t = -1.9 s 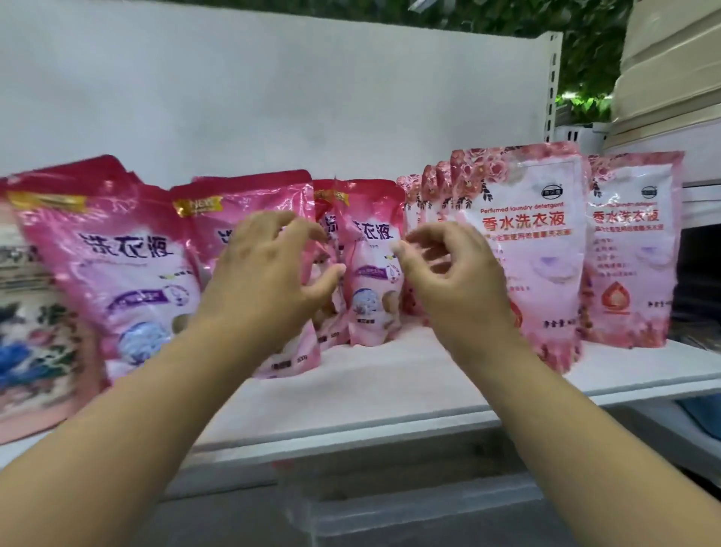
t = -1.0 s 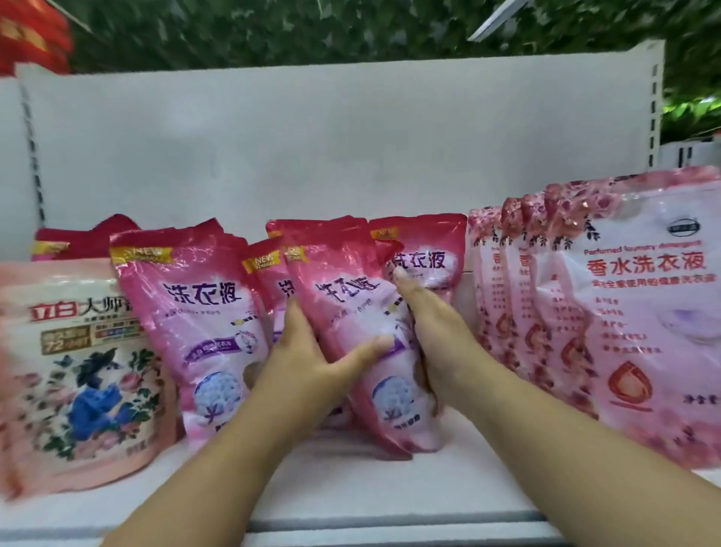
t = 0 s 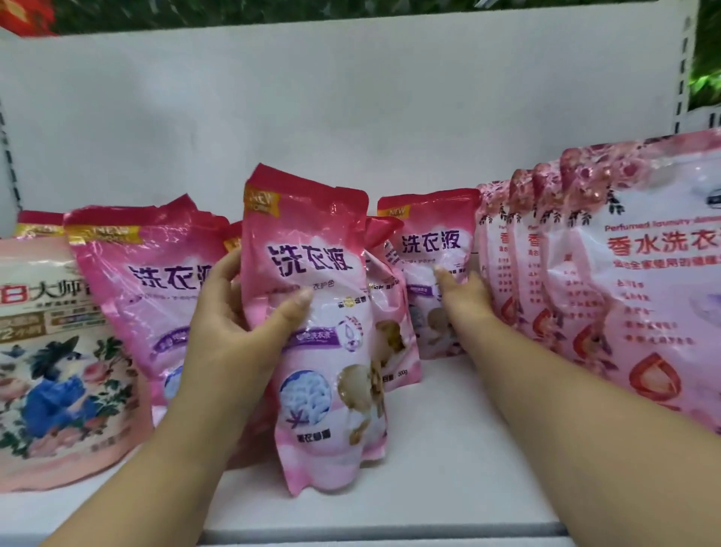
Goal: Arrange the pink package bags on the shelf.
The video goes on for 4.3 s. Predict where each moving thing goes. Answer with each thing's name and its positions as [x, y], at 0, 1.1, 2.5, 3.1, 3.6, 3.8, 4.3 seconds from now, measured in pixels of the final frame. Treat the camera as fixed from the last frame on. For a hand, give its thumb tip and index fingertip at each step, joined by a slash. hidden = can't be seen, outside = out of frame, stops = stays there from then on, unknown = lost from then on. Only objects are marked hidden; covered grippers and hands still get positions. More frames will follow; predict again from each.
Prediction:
pink laundry detergent pouch: [315, 327] [307, 328] [286, 330] [282, 330] [277, 330] [278, 330] [290, 335]
pink laundry detergent pouch: [429, 273] [420, 266] hidden [370, 283] [370, 283] [370, 283] hidden
pink laundry detergent pouch: [390, 307] [390, 307] [440, 286] [438, 290] [444, 287] [445, 285] [374, 294]
left hand: [322, 301]/[286, 252] [306, 304]/[287, 276] [285, 293]/[233, 236] [287, 293]/[249, 249] [284, 290]/[251, 255] [285, 291]/[253, 259] [300, 294]/[267, 251]
right hand: [437, 260]/[458, 267] [407, 286]/[443, 251] [458, 227]/[468, 235] [470, 222]/[471, 277] [492, 246]/[471, 301] [493, 246]/[462, 298] [349, 266]/[373, 284]

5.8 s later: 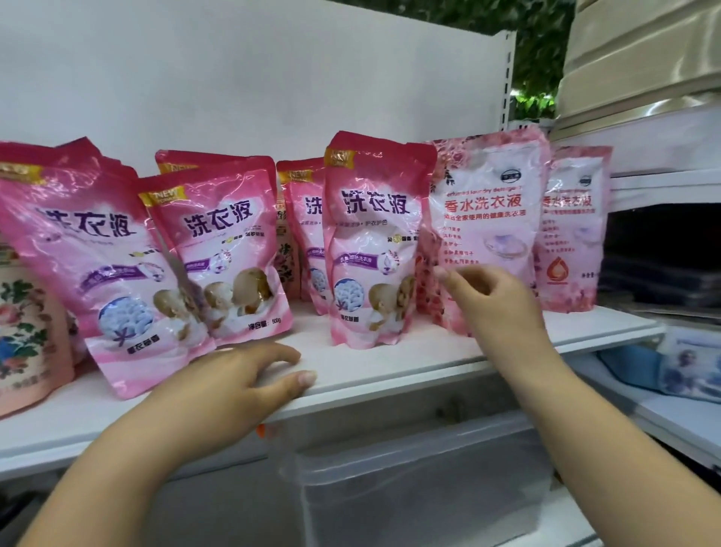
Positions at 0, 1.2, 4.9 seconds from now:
pink laundry detergent pouch: [225, 250] [225, 250] [25, 219]
peach floral detergent pouch: [286, 250] [286, 250] [251, 271]
left hand: [313, 375]/[314, 345] [195, 282]/[175, 249] [136, 272]/[2, 250]
right hand: [434, 261]/[436, 266] [249, 270]/[280, 236] [257, 219]/[249, 259]

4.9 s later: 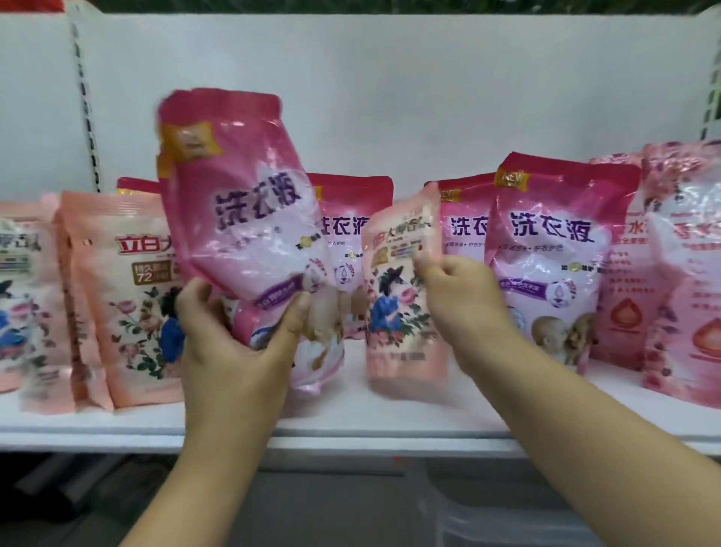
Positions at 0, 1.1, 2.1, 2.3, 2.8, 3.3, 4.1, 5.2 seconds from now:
pink laundry detergent pouch: [254, 239] [300, 295] [300, 295] [341, 275] [325, 273] [329, 266] [313, 265] [310, 268]
pink laundry detergent pouch: [349, 248] [349, 248] [349, 248] [349, 248] [362, 252] [382, 251] [372, 248] [382, 255]
peach floral detergent pouch: [406, 291] [8, 269] [148, 304] stops
left hand: [330, 290]/[235, 263] [63, 340]/outside [213, 366]/[193, 304] [385, 310]/[288, 246] [355, 319]/[278, 278] [361, 315]/[287, 283] [342, 317]/[281, 284] [338, 311]/[273, 273]
right hand: [416, 240]/[407, 279] [143, 359]/[146, 329] [386, 265]/[387, 269] [343, 251]/[348, 275] [366, 223]/[370, 256] [393, 240]/[396, 250] [345, 283]/[398, 278] [497, 285]/[593, 237]

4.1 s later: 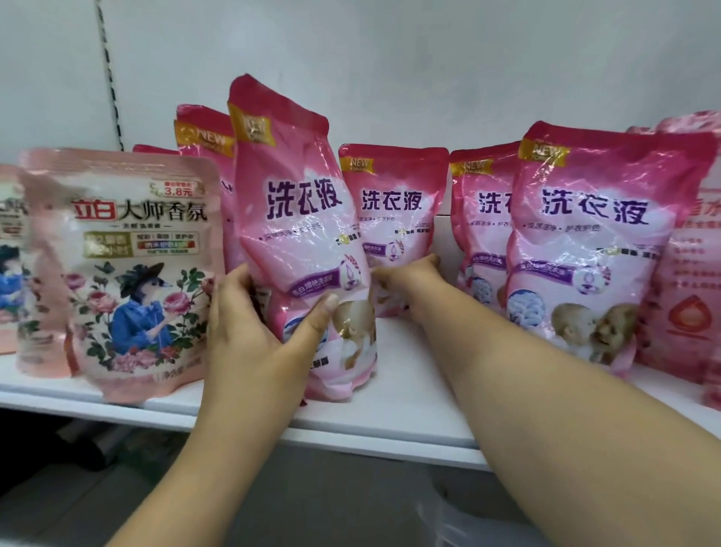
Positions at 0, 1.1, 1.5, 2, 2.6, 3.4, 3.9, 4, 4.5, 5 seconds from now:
pink laundry detergent pouch: [597, 248] [589, 260] [591, 254] [602, 256] [588, 254] stops
pink laundry detergent pouch: [304, 239] [297, 244] [297, 242] [294, 244] [297, 245] [307, 256] [378, 241] [360, 240] [375, 239] [326, 211]
peach floral detergent pouch: [130, 274] [130, 274] [130, 274] [130, 274] [130, 274] [130, 274] [130, 274] [129, 266] [142, 264] [117, 269]
left hand: [339, 299]/[275, 259] [335, 292]/[270, 247] [333, 290]/[267, 246] [334, 291]/[274, 251] [332, 294]/[273, 248] [334, 313]/[300, 230] [202, 296]/[11, 210] [223, 313]/[19, 218] [203, 322]/[84, 249] [147, 327]/[90, 251]
right hand: [360, 262]/[420, 260] [525, 272]/[655, 217] [533, 328]/[674, 233] [551, 349]/[668, 242] [568, 279]/[585, 280] [356, 249]/[366, 266] [408, 237]/[398, 233] [392, 234]/[383, 235] [396, 220]/[425, 249] [341, 184]/[401, 159]

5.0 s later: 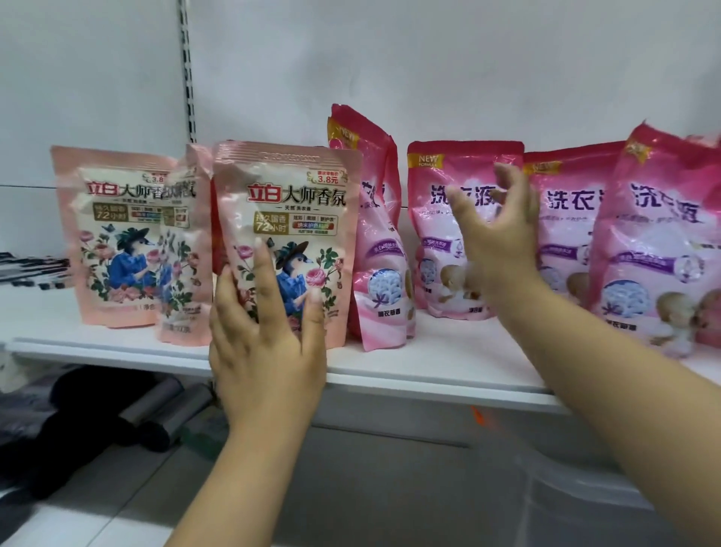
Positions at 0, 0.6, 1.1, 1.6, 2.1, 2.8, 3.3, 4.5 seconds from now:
pink laundry detergent pouch: [374, 231] [415, 234] [491, 251] [455, 283] [453, 296] [477, 240] [489, 234] [479, 229]
left hand: [320, 296]/[259, 230] [321, 301]/[264, 232] [323, 294]/[272, 234] [320, 301]/[259, 232] [454, 337]/[377, 240] [490, 92]/[457, 50] [472, 206]/[440, 210] [505, 274]/[426, 218]
right hand: [453, 178]/[495, 158] [412, 242]/[416, 263] [462, 259]/[473, 257] [479, 294]/[471, 275] [483, 283]/[469, 281] [484, 227]/[484, 246] [546, 208]/[525, 212] [673, 245]/[658, 264]

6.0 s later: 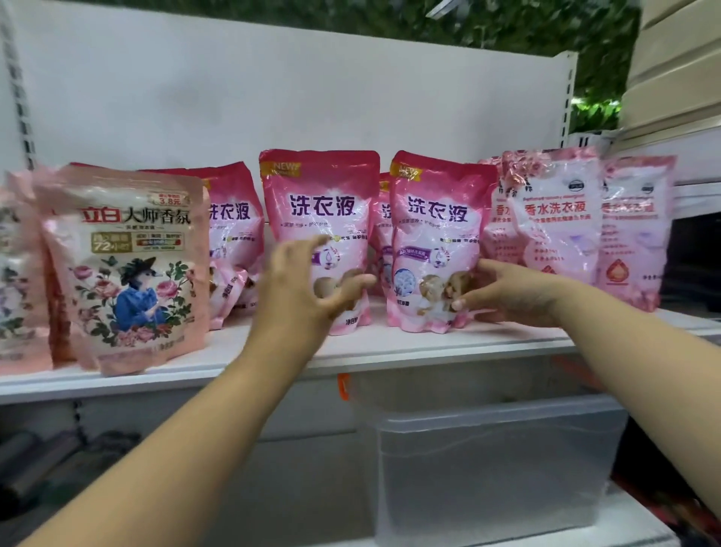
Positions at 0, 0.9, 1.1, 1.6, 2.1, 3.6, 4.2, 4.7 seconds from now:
pink laundry detergent pouch: [436, 242] [415, 232] [419, 229] [446, 241] stops
peach floral detergent pouch: [130, 268] [130, 268] [130, 268] [130, 268] [130, 268] [130, 268] [176, 269] [173, 267]
peach floral detergent pouch: [25, 276] [25, 276] [25, 276] [25, 276] [25, 276] [25, 276] [33, 275] outside
left hand: [380, 276]/[333, 224] [459, 260]/[411, 249] [447, 263]/[410, 240] [458, 284]/[414, 254] [406, 274]/[385, 232] [26, 293]/outside [52, 273]/outside [17, 279]/outside
right hand: [455, 317]/[441, 285] [475, 293]/[472, 279] [472, 300]/[467, 288] [470, 278]/[463, 274] [488, 260]/[486, 256] [192, 249]/[224, 240] [142, 267]/[171, 258] [150, 252]/[165, 236]

